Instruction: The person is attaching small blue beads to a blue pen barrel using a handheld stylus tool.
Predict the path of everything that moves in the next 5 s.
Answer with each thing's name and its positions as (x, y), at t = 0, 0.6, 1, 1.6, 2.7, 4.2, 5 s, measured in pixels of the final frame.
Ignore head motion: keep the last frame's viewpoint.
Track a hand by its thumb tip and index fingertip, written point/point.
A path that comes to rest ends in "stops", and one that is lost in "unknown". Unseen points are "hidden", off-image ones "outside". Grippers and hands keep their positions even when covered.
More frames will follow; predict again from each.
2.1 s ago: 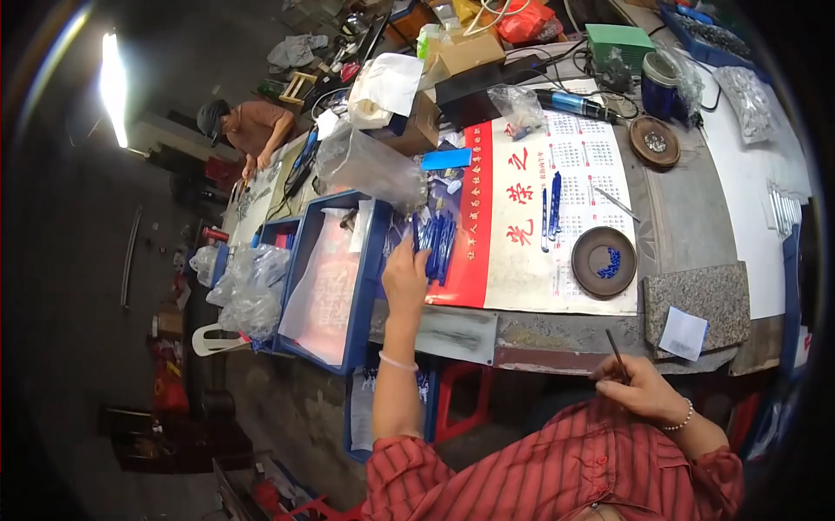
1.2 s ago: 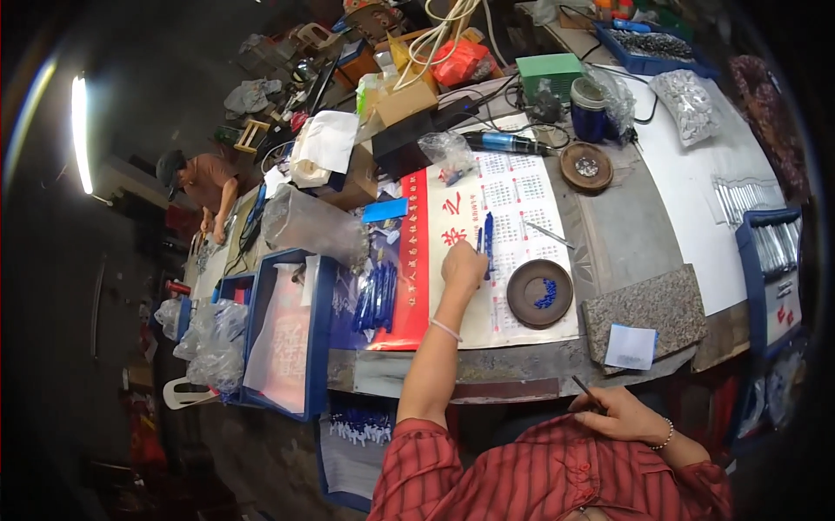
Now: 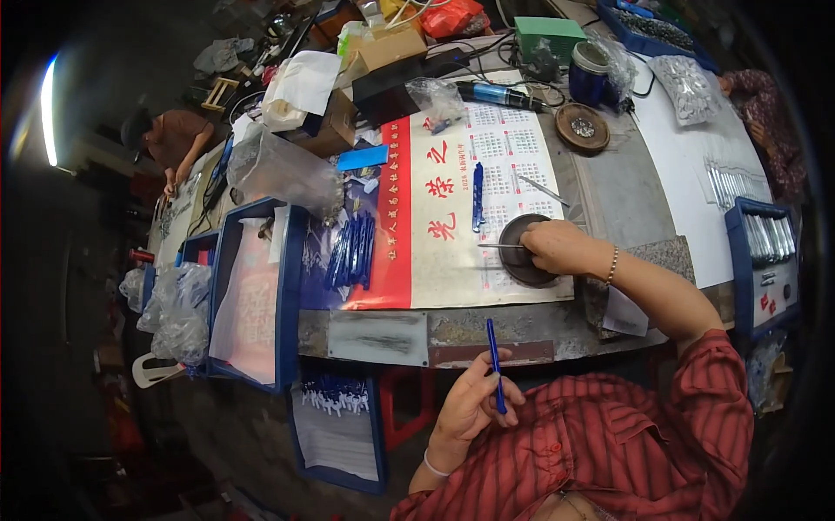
thin metal stylus tool: (504, 246) (592, 216) (634, 277) (657, 285) (658, 285) (645, 326) (655, 310)
blue pen barrel: (496, 366) (520, 348) (589, 334) (615, 333) (614, 327) (616, 300) (630, 318)
small blue bead: hidden hidden (627, 325) (646, 329) (648, 315) hidden hidden
left hand: (490, 371)/(506, 355) (516, 365)/(526, 362) (581, 357)/(589, 346) (605, 354)/(612, 346) (606, 348)/(613, 341) (608, 346)/(611, 327) (612, 362)/(617, 337)
right hand: (541, 253)/(539, 251) (578, 277)/(581, 268) (636, 318)/(626, 317) (653, 325)/(647, 322) (657, 313)/(648, 311) (621, 339)/(625, 323) (631, 341)/(638, 299)

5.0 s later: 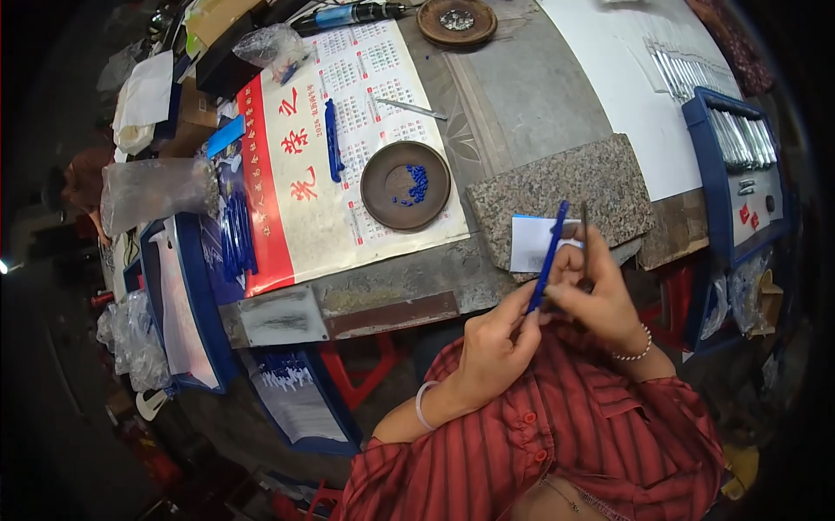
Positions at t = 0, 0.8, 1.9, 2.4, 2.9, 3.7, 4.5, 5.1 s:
thin metal stylus tool: (584, 244) (588, 351) hidden (606, 261) (604, 258) (542, 321) (594, 253) (602, 260)
blue pen barrel: (548, 258) (549, 289) (548, 269) (562, 309) (566, 297) (547, 269) (556, 300) (563, 309)
left hand: (532, 314)/(534, 282) (548, 286)/(567, 285) (549, 281)/(561, 298) (551, 311)/(563, 333) (558, 312)/(571, 332) (544, 285)/(554, 305) (547, 303)/(554, 324) (555, 310)/(563, 335)
right hand: (552, 289)/(559, 230) (577, 323)/(569, 310) (578, 276)/(555, 250) (572, 302)/(561, 297) (571, 301)/(566, 300) (573, 294)/(554, 262) (567, 298)/(557, 292) (570, 303)/(565, 301)

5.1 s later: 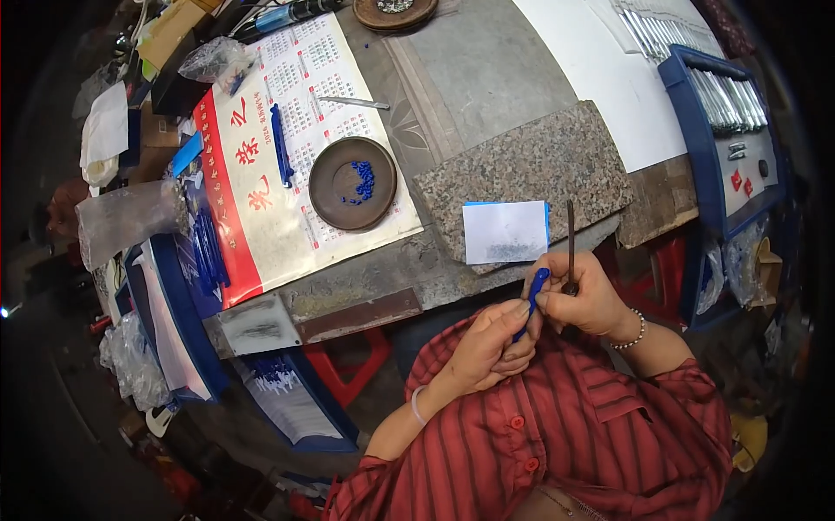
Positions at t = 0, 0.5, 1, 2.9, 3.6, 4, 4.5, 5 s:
thin metal stylus tool: (570, 245) (585, 243) (520, 309) (564, 253) (588, 279) (579, 265) (578, 249) (583, 239)
blue pen barrel: (530, 302) (518, 258) (515, 261) (521, 321) (544, 317) (538, 303) (536, 291) (527, 270)
left hand: (521, 303)/(532, 329) (516, 277)/(530, 286) (517, 276)/(529, 288) (503, 311)/(525, 341) (531, 326)/(544, 356) (527, 315)/(543, 336) (522, 306)/(535, 326) (520, 289)/(535, 303)
right hand: (536, 295)/(531, 294) (562, 254)/(550, 229) (553, 281)/(525, 247) (533, 312)/(526, 307) (546, 321)/(538, 313) (540, 308)/(531, 299) (539, 294)/(529, 288) (552, 277)/(538, 266)

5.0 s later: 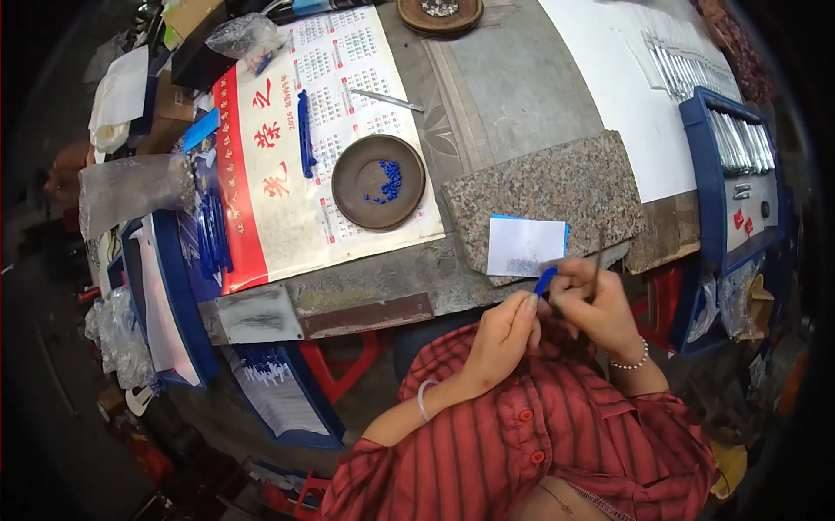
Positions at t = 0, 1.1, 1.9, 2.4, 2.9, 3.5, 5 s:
thin metal stylus tool: (598, 260) hidden (613, 311) (592, 305) (603, 254) (596, 253) (582, 259)
blue pen barrel: (541, 285) (527, 271) (536, 274) (530, 281) (549, 298) (534, 325) (534, 329)
left hand: (533, 302)/(544, 317) (522, 285)/(537, 299) (537, 290)/(544, 287) (534, 293)/(541, 295) (535, 311)/(543, 291) (538, 325)/(546, 306) (536, 325)/(540, 316)
right hand: (565, 294)/(552, 282) (559, 290)/(540, 261) (567, 294)/(563, 272) (542, 291)/(542, 274) (573, 283)/(557, 275) (563, 287)/(545, 289) (550, 288)/(536, 301)

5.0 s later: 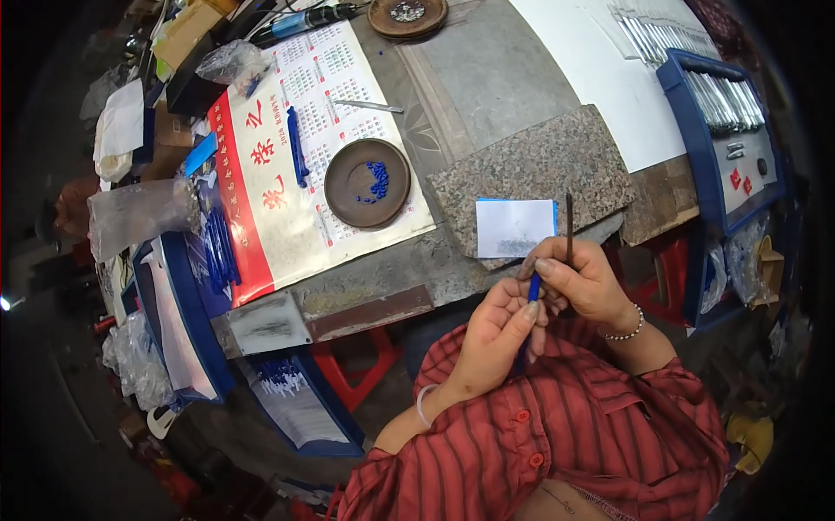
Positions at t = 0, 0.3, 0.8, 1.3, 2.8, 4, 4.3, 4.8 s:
thin metal stylus tool: (569, 232) (570, 241) (555, 224) (546, 222) (488, 210) (468, 227) (487, 230) (510, 236)
blue pen barrel: (530, 307) (529, 314) (517, 330) (510, 320) (450, 320) (368, 280) (393, 283) (441, 304)
left hand: (533, 304)/(536, 295) (532, 315)/(534, 306) (516, 299)/(538, 300) (503, 297)/(524, 295) (444, 286)/(462, 295) (349, 286)/(366, 259) (363, 283)/(381, 265) (474, 351)/(485, 327)
right hand: (540, 264)/(529, 279) (542, 268)/(527, 286) (527, 263)/(527, 280) (517, 258)/(510, 274) (459, 254)/(457, 262) (426, 283)/(434, 281) (449, 288)/(449, 278) (486, 322)/(472, 309)

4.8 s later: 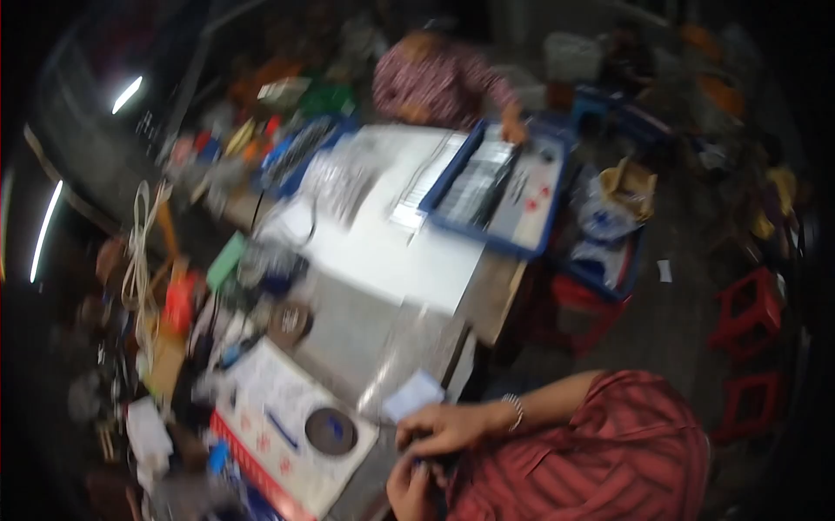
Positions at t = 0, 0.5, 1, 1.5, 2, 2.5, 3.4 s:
thin metal stylus tool: (399, 398) (411, 393) (383, 398) (381, 401) (382, 401) (373, 409) (355, 411)
blue pen barrel: (395, 452) (426, 447) (408, 462) (409, 463) (398, 454) (395, 460) (355, 474)
left hand: (425, 463)/(426, 449) (437, 452)/(435, 439) (401, 452)/(413, 445) (402, 452)/(413, 445) (406, 459)/(390, 452) (403, 465)/(395, 458) (349, 492)/(354, 470)
right hand: (414, 444)/(406, 443) (410, 426)/(412, 433) (386, 428)/(396, 434) (382, 430)/(391, 436) (386, 432)/(388, 438) (378, 442)/(384, 445) (361, 446)/(367, 442)

